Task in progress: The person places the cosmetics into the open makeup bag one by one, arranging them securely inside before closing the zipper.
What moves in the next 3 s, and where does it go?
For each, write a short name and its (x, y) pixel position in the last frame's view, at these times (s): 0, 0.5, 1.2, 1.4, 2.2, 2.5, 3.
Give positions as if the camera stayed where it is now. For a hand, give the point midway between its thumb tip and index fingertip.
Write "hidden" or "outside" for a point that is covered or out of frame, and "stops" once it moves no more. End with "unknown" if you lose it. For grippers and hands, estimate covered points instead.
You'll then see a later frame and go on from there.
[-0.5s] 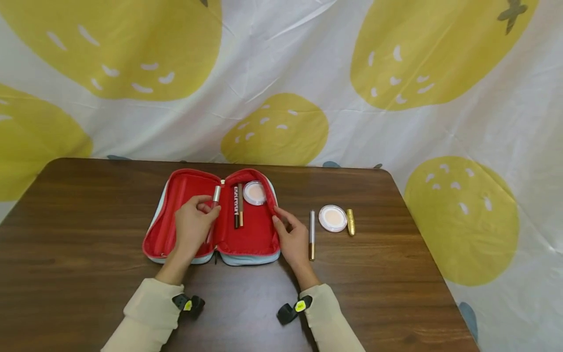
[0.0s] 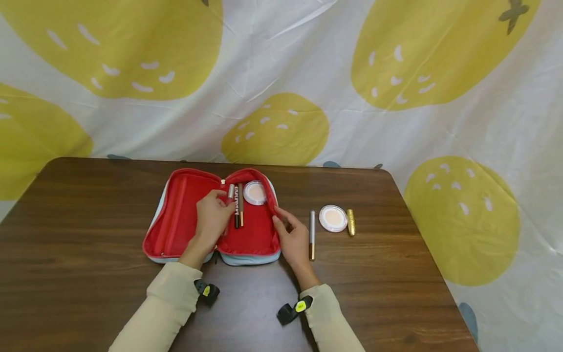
left hand: (236, 196) (239, 193) (240, 193) (238, 195) (236, 214) (237, 212) (235, 204)

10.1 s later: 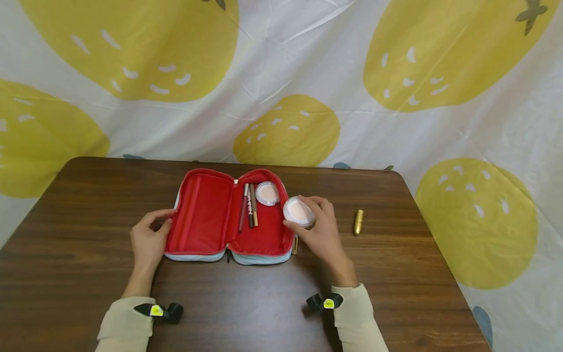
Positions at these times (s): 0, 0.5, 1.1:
round powder compact: (299, 212) (275, 217) (263, 221)
right hand: (295, 209) (273, 215) (261, 219)

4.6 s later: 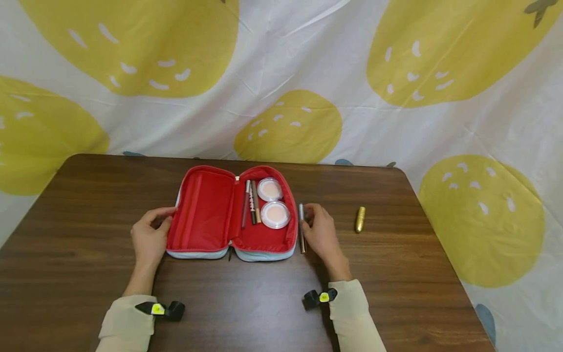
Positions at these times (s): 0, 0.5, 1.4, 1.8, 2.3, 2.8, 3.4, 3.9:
silver and gold makeup pen: (302, 228) (309, 225) (317, 218) (316, 218) (315, 217) (318, 212) (308, 199) (278, 191)
right hand: (307, 212) (312, 211) (317, 211) (315, 212) (315, 211) (318, 207) (309, 193) (282, 186)

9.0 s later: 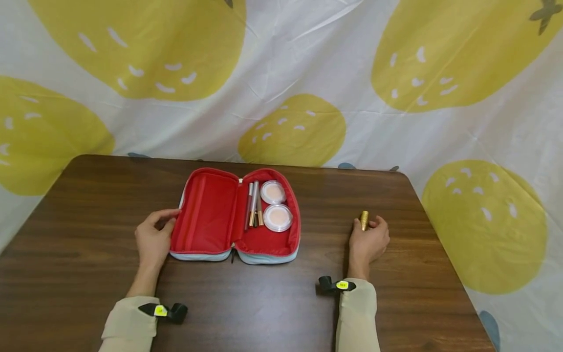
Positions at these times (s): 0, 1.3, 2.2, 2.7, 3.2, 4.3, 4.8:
gold lipstick tube: (364, 222) (351, 216) (326, 207) (315, 204) (303, 207) (272, 222) (268, 227)
right hand: (366, 216) (349, 210) (324, 202) (313, 201) (301, 203) (273, 221) (270, 224)

